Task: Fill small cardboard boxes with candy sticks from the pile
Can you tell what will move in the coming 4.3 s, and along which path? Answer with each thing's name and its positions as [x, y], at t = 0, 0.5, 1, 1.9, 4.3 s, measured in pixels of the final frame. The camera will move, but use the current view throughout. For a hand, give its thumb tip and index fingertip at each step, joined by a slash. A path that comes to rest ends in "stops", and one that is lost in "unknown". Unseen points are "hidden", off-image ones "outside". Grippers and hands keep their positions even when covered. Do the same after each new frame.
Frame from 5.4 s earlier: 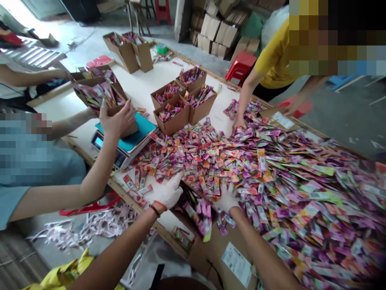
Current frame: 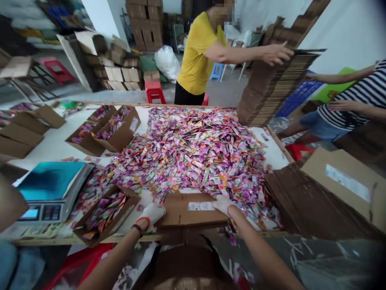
small brown cardboard box with white label: [190, 210] [184, 222] [189, 216] [187, 214] [124, 146]
left hand: [163, 210]/[162, 212] [160, 197]/[156, 193] [176, 210]/[169, 193] [191, 237]/[187, 214] [121, 153]/[123, 156]
right hand: [211, 202]/[214, 202] [216, 204]/[213, 197] [215, 205]/[213, 197] [203, 211]/[201, 210] [182, 149]/[177, 144]

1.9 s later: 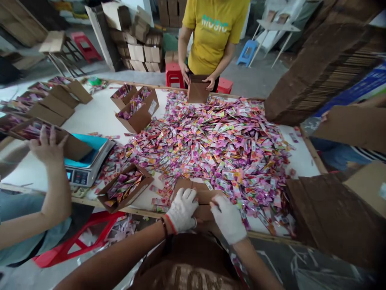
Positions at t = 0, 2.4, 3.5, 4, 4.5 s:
small brown cardboard box with white label: [199, 203] [144, 129] [162, 143] [168, 139] [179, 188]
left hand: [200, 225]/[198, 203] [139, 134]/[141, 138] [156, 148]/[160, 148] [158, 151]/[168, 150] [175, 189]/[173, 177]
right hand: [215, 204]/[212, 202] [198, 138]/[194, 132] [189, 153]/[188, 148] unknown

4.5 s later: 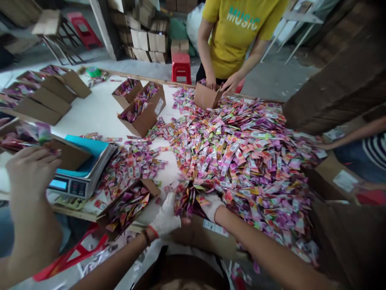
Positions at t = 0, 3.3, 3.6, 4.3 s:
small brown cardboard box with white label: [196, 219] [143, 210] stops
small brown cardboard box with white label: hidden [221, 238] [224, 227] [209, 234]
left hand: [189, 216]/[185, 196] [198, 210]/[187, 204] [213, 237]/[205, 206] [202, 232]/[209, 224]

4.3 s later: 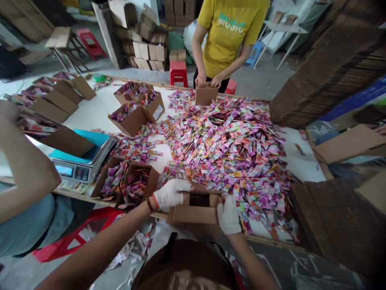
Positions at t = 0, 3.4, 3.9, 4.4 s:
small brown cardboard box with white label: [196, 208] hidden [195, 207] [199, 200]

